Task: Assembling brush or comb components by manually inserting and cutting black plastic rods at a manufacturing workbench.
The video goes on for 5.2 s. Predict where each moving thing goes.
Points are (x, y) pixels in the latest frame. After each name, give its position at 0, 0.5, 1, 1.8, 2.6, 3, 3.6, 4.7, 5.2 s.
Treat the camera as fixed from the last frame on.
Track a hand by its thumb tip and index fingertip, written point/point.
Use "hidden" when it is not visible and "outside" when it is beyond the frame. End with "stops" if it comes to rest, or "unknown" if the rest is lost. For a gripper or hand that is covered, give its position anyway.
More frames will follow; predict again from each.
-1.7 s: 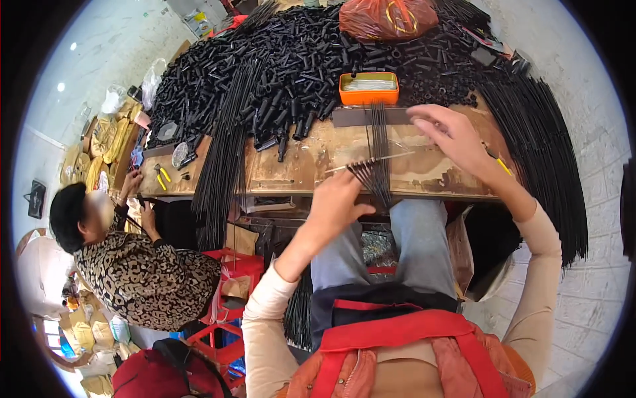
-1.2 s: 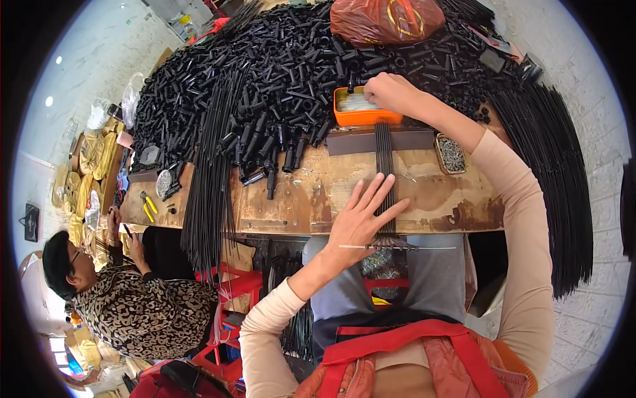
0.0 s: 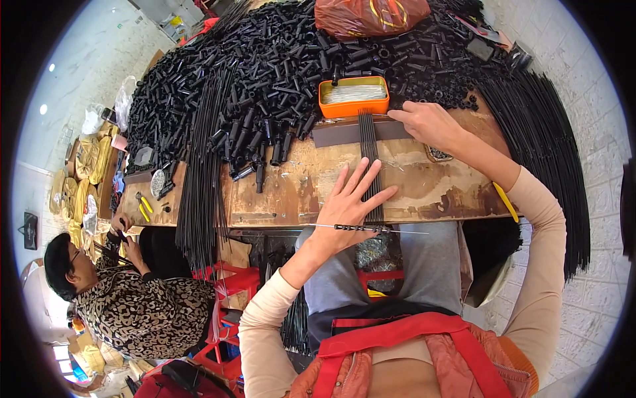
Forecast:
bundle of thin black rods: (370, 176) (370, 176) (370, 177) (369, 176) (366, 175) (369, 179) (370, 222) stops
thin silver wire: (375, 227) (369, 229) (371, 226) (371, 219) (393, 212) (372, 202) (370, 338) stops
thin silver wire: (380, 115) (370, 113) (368, 114) (355, 115) hidden hidden (358, 123) (354, 121) (350, 123)
right hand: (409, 123)/(393, 113) (398, 122)/(383, 114) (397, 124)/(381, 113) (379, 116)/(377, 112) (366, 97)/(364, 93) (359, 87)/(360, 87) (396, 124)/(384, 120) (390, 121)/(376, 116) (380, 119)/(369, 116)

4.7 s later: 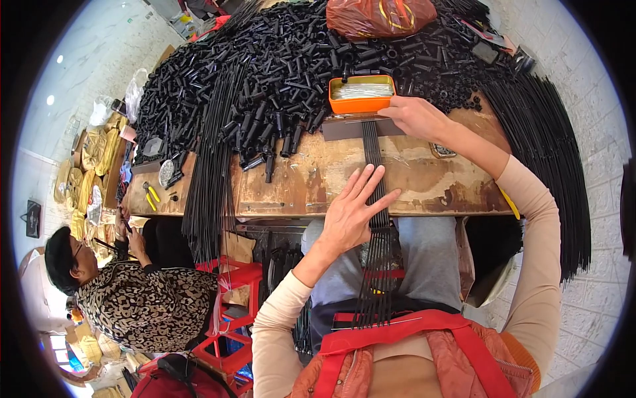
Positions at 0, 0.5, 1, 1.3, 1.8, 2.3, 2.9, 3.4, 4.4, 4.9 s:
bundle of thin black rods: (378, 211) (377, 211) (376, 212) (376, 212) (433, 144) (410, 154) (414, 210) (387, 233) (382, 231) (380, 233)
thin silver wire: (378, 324) (376, 326) (387, 320) (385, 308) hidden hidden hidden hidden hidden hidden
short black plastic tube: hidden hidden hidden hidden hidden hidden hidden hidden (271, 98) (268, 82)
left hand: (363, 216)/(399, 190) (363, 216)/(399, 189) (362, 218)/(399, 189) (352, 204)/(366, 166) (387, 156)/(412, 161) (383, 216)/(381, 213) (413, 264)/(415, 238) (388, 302)/(390, 282) (275, 97)/(266, 90) (284, 82)/(270, 80)
right hand: (396, 118)/(383, 113) (387, 116)/(376, 113) (389, 114)/(385, 111) (413, 200)/(385, 170) (430, 120)/(402, 115) (449, 227)/(442, 199) (422, 212)/(402, 218) (386, 254)/(379, 260) (373, 235)/(373, 236) (369, 238)/(369, 238)

